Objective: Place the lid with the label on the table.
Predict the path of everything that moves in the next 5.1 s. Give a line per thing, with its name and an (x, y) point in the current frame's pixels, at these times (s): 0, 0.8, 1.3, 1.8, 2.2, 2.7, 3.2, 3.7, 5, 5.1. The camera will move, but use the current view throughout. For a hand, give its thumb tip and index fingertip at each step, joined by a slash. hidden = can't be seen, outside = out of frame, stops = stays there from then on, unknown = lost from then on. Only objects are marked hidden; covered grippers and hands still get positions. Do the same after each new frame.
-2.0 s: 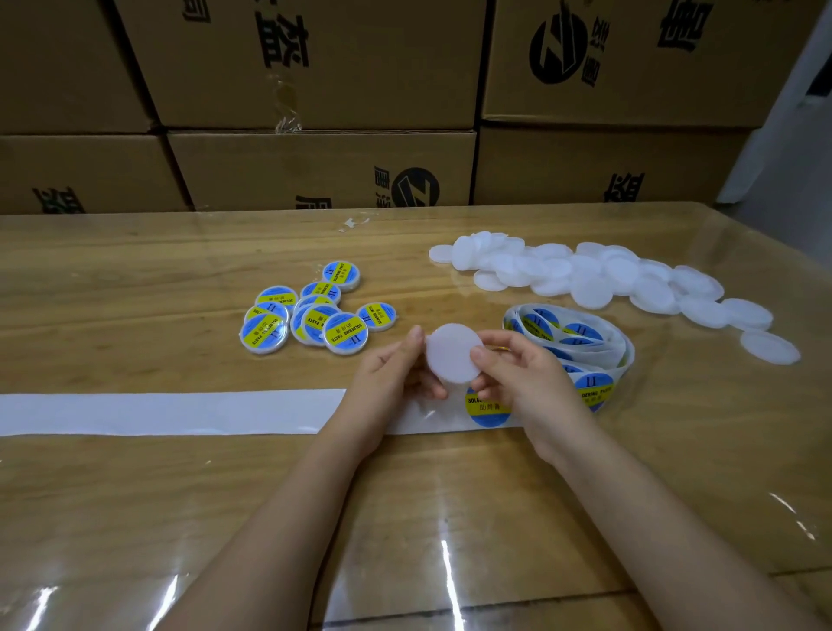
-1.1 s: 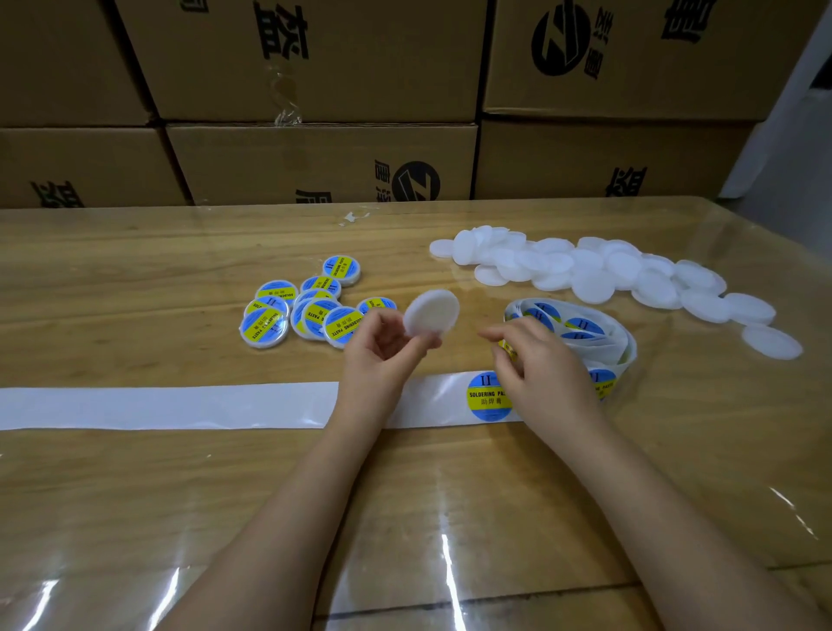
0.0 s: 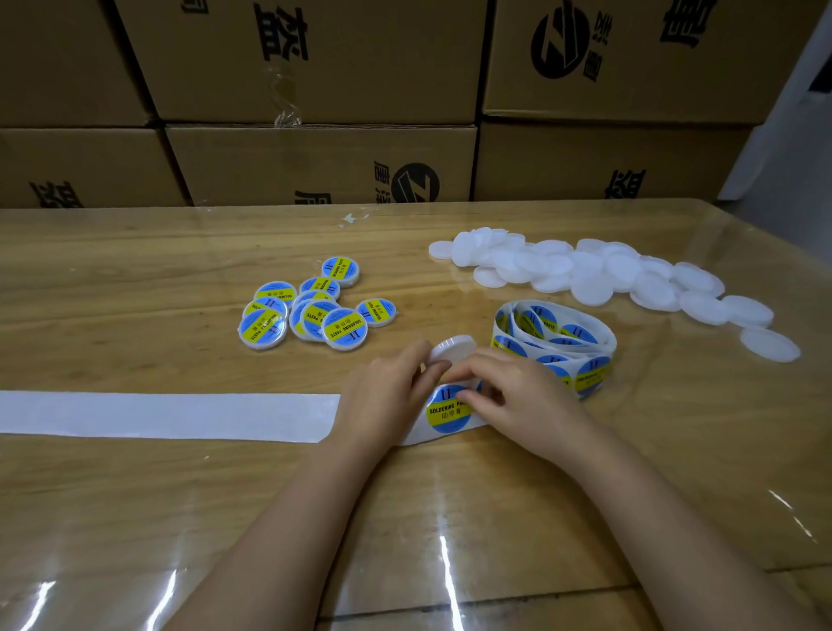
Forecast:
white round plastic lid: (451, 350) (442, 357) (429, 324) (453, 337) (458, 340) (463, 346) (469, 357) (473, 367) (465, 360) (466, 369)
round blue and yellow label: (449, 409) (448, 405) (475, 321) (465, 337) (462, 340) (466, 346) (470, 357) (474, 367) (465, 362) (466, 369)
left hand: (444, 362)/(423, 374) (438, 369)/(421, 381) (417, 339)/(422, 344) (441, 346)/(454, 348) (444, 350)/(457, 350) (447, 358)/(453, 359) (444, 349)/(456, 366) (460, 375)/(470, 370) (454, 351)/(463, 359) (458, 354)/(467, 362)
right hand: (456, 390)/(440, 382) (450, 382)/(443, 383) (499, 322)/(496, 309) (486, 331)/(485, 326) (482, 332)/(482, 327) (483, 342)/(486, 338) (453, 363)/(469, 321) (481, 335)/(479, 343) (478, 335)/(473, 339) (471, 337)/(482, 350)

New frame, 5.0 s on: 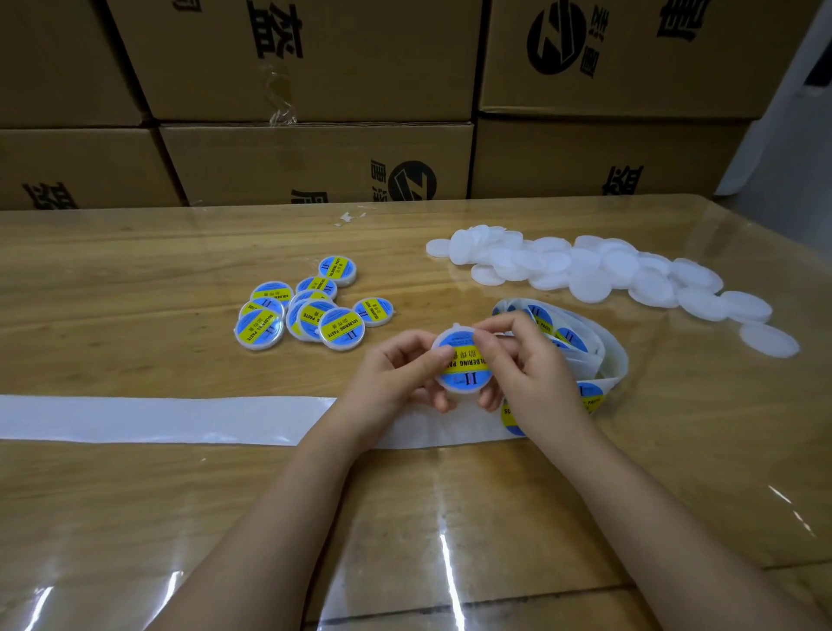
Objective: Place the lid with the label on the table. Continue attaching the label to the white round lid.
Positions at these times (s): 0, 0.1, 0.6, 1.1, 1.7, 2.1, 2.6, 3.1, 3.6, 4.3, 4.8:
white round plastic lid: (463, 359) (464, 368) (448, 345) (446, 364) (447, 381) (443, 382) (445, 364) (319, 328) (332, 329) (312, 320) (312, 320)
roll of blue and yellow labels on white backing strip: (569, 349) (569, 349) (569, 349) (569, 349) (569, 349) (569, 349) (569, 349) (569, 349) (569, 349) (572, 349) (604, 328)
round blue and yellow label: (463, 360) (464, 368) (448, 345) (446, 364) (447, 381) (443, 382) (445, 364) (319, 328) (332, 329) (312, 320) (312, 320)
left hand: (451, 350)/(460, 358) (455, 353)/(465, 361) (434, 336)/(451, 346) (453, 353)/(441, 370) (454, 333)/(450, 372) (452, 332)/(449, 373) (436, 348)/(444, 349) (319, 332)/(298, 309) (357, 358)/(352, 356) (452, 389)/(454, 387) (410, 398)/(406, 401)
right hand: (475, 334)/(471, 337) (469, 336)/(480, 348) (460, 353)/(450, 310) (428, 384)/(432, 330) (452, 355)/(439, 345) (447, 363)/(437, 344) (464, 352)/(447, 334) (457, 368)/(439, 363) (461, 366)/(441, 363) (462, 359)/(459, 341) (503, 332)/(530, 303)

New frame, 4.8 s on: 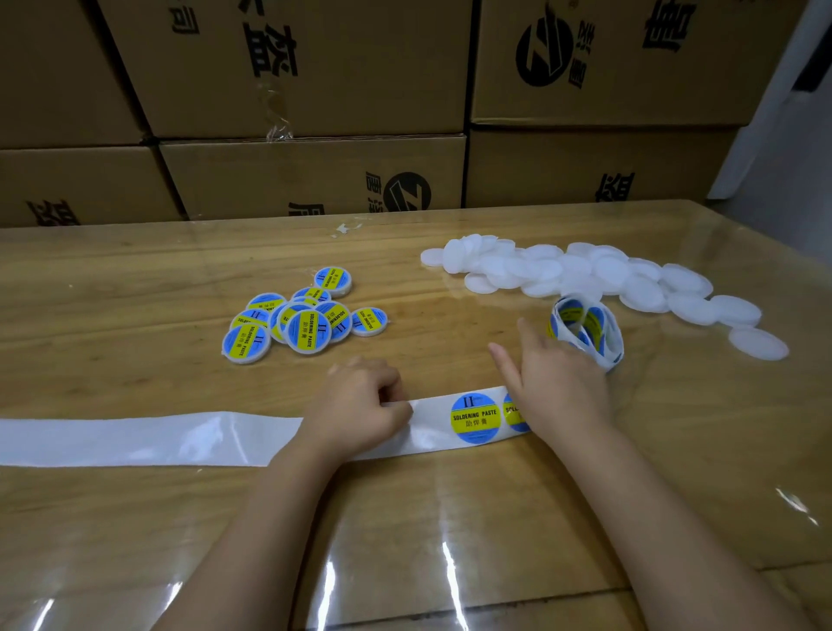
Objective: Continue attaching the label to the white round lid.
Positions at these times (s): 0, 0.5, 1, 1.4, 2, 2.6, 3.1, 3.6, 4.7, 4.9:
white round plastic lid: hidden hidden hidden hidden hidden hidden hidden (560, 263) (433, 338) (421, 332)
roll of blue and yellow labels on white backing strip: (585, 336) (587, 339) (629, 356) (629, 358) (611, 357) stops
round blue and yellow label: (476, 418) (478, 414) (431, 422) stops
left hand: (402, 407)/(398, 410) (453, 392)/(454, 373) (409, 406)/(416, 403) (423, 368)/(425, 377) (427, 371)/(429, 380) (426, 372)/(428, 383) (425, 372)/(429, 382) (422, 364)/(425, 376) (426, 353)/(434, 347) (416, 347)/(424, 339)
right hand: (493, 340)/(520, 311) (485, 343)/(504, 323) (515, 326)/(530, 321) (507, 336)/(516, 345) (552, 282)/(571, 271) (570, 294)/(576, 306) (579, 296)/(573, 302) (545, 275)/(561, 256) (434, 368)/(454, 312) (438, 361)/(454, 315)

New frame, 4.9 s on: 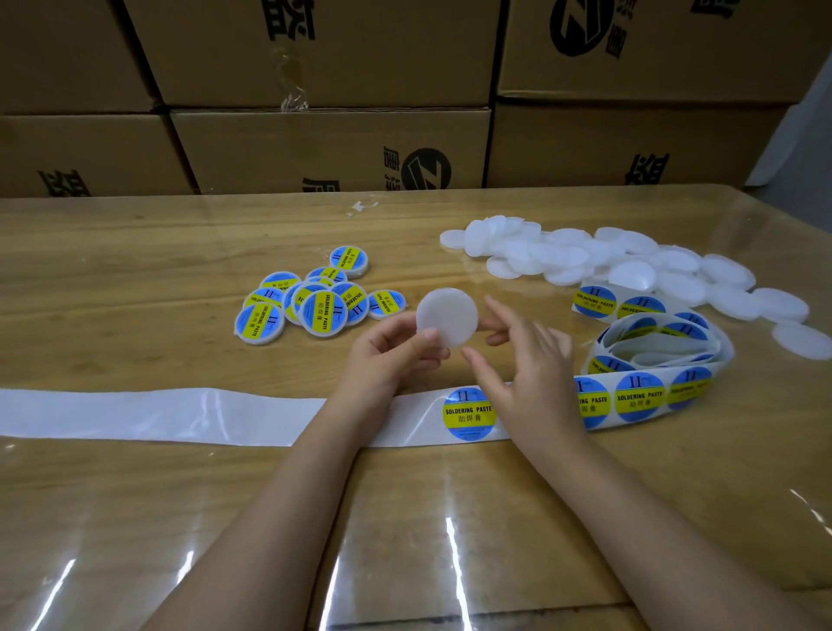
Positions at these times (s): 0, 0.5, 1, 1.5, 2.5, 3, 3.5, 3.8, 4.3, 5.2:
white round plastic lid: (446, 317) (453, 335) (452, 333) (453, 336) (439, 329) (436, 349) (446, 351) (438, 350) (445, 348) (458, 333)
roll of blue and yellow labels on white backing strip: (654, 354) (654, 354) (654, 354) (654, 354) (654, 354) (645, 347) (638, 344) (640, 344) (634, 351) (648, 349)
round blue and yellow label: (469, 414) (469, 414) (469, 414) (469, 414) (469, 414) (453, 410) (444, 414) (448, 417) (438, 420) (482, 328)
left hand: (440, 334)/(449, 325) (455, 348)/(453, 323) (457, 349)/(449, 339) (459, 355)/(445, 339) (438, 333)/(439, 337) (435, 331)/(419, 363) (445, 340)/(419, 373) (438, 336)/(417, 370) (443, 336)/(419, 370) (452, 346)/(460, 334)
right hand: (462, 349)/(481, 300) (483, 343)/(484, 306) (474, 343)/(475, 311) (471, 343)/(477, 308) (470, 371)/(449, 349) (466, 391)/(432, 376) (452, 394)/(426, 383) (449, 394)/(423, 383) (438, 400)/(419, 395) (506, 322)/(502, 317)

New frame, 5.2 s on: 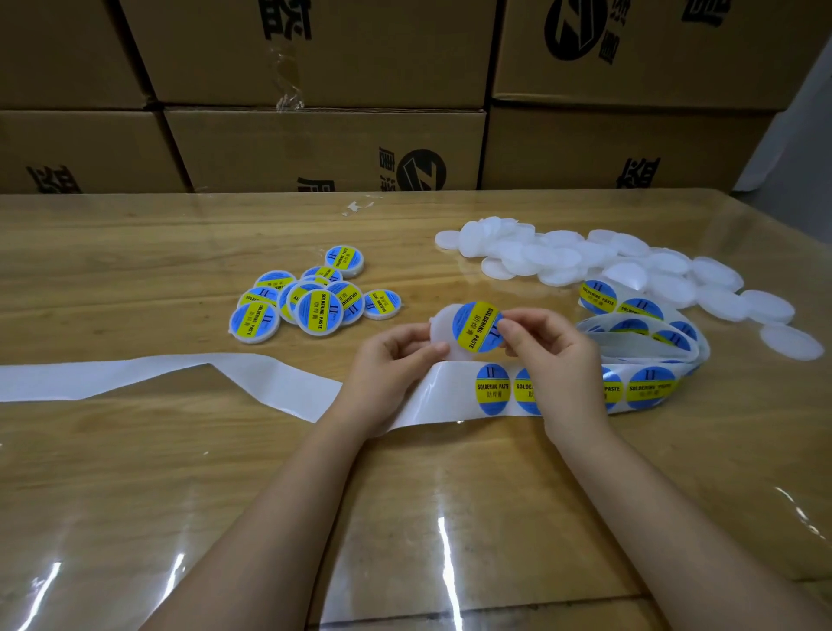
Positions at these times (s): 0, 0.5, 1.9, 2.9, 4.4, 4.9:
white round plastic lid: (454, 332) (458, 331) (460, 336) (462, 326) (471, 343) (457, 338)
round blue and yellow label: (478, 327) (462, 331) (463, 337) (463, 326) (473, 344) (457, 338)
left hand: (448, 345)/(456, 333) (449, 344)/(457, 330) (453, 349)/(462, 334) (446, 343)/(455, 336) (452, 345)/(468, 342) (450, 344)/(442, 347)
right hand: (502, 321)/(497, 317) (487, 327)/(483, 320) (484, 330)/(483, 327) (455, 346)/(480, 317) (495, 317)/(476, 336) (452, 354)/(454, 315)

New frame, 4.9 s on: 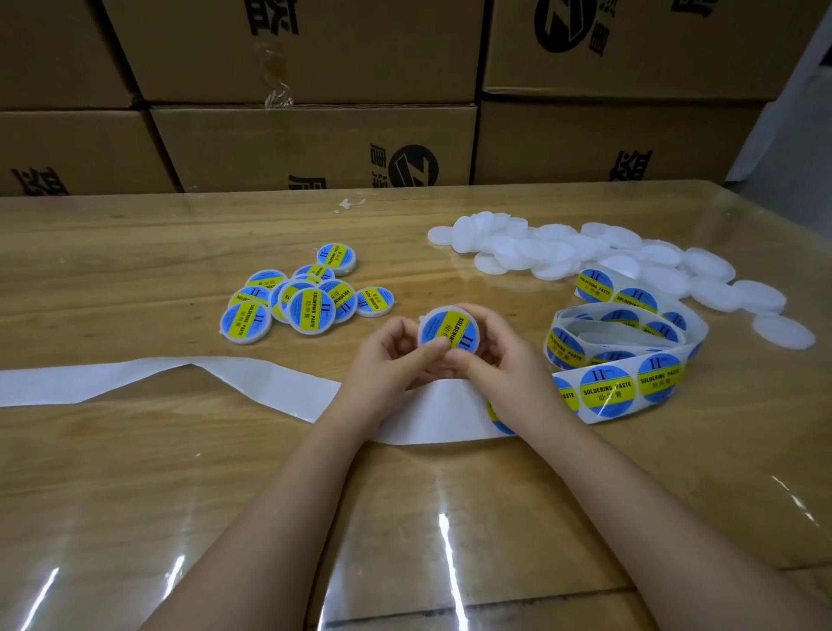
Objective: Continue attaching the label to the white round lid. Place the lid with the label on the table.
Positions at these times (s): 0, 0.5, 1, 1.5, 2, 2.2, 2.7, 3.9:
white round plastic lid: (449, 334) (428, 350) (440, 345) (449, 337) (456, 347) (424, 333) (331, 315) (331, 315)
round blue and yellow label: (449, 334) (428, 350) (440, 345) (449, 337) (456, 347) (424, 333) (331, 315) (331, 315)
left hand: (443, 340)/(434, 344) (432, 318)/(413, 351) (449, 333)/(442, 335) (437, 332)/(444, 298) (438, 337)/(451, 333) (417, 334)/(410, 352) (460, 380)/(461, 354) (421, 404)/(420, 389)
right hand: (445, 351)/(446, 311) (423, 364)/(423, 320) (457, 330)/(446, 331) (460, 332)/(462, 339) (468, 325)/(470, 349) (461, 335)/(459, 344) (459, 363)/(457, 366) (498, 323)/(533, 332)

